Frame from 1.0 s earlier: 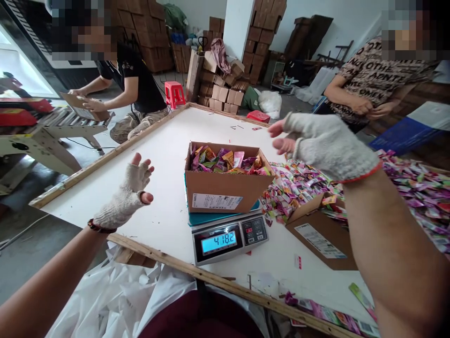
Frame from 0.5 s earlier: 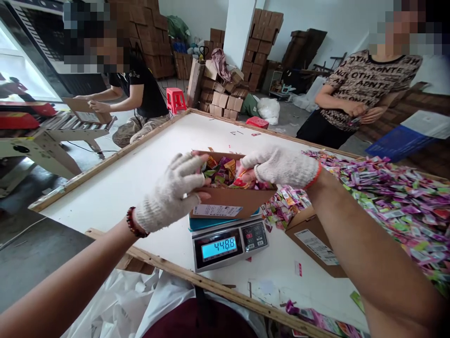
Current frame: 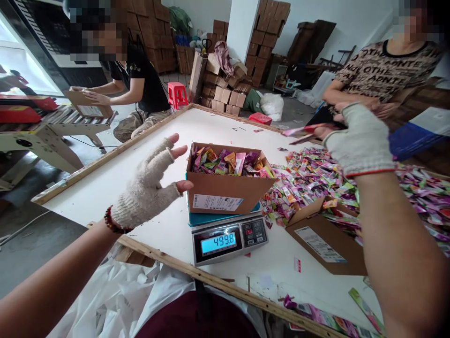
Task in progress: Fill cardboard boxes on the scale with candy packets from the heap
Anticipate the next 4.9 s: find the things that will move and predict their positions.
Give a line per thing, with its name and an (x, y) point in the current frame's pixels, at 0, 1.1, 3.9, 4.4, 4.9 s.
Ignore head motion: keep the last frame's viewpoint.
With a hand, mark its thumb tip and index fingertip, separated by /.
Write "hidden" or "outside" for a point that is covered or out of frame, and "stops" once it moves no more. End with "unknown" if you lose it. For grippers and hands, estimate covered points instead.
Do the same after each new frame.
cardboard box with white label: (326, 240) (326, 240) (326, 240) (221, 184) (222, 181)
handful of colorful candy packets: hidden hidden hidden (231, 166) (342, 138)
left hand: (191, 185)/(188, 148) (239, 190)/(234, 171) unknown

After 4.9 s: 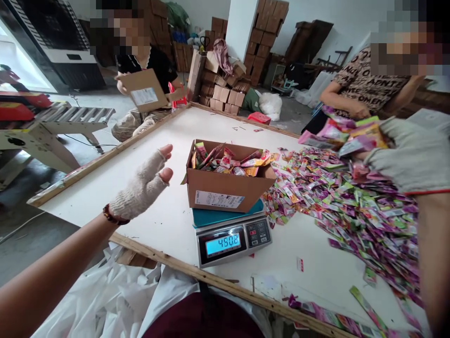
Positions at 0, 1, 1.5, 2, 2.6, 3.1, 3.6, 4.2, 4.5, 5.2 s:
left hand: (172, 171)/(170, 148) (184, 170)/(179, 150) unknown
right hand: (350, 153)/(347, 132) (302, 124)/(299, 123) (279, 157)/(282, 163) (300, 174)/(299, 182) (296, 215)/(294, 219) (275, 232)/(274, 238) (274, 232)/(271, 235) stops

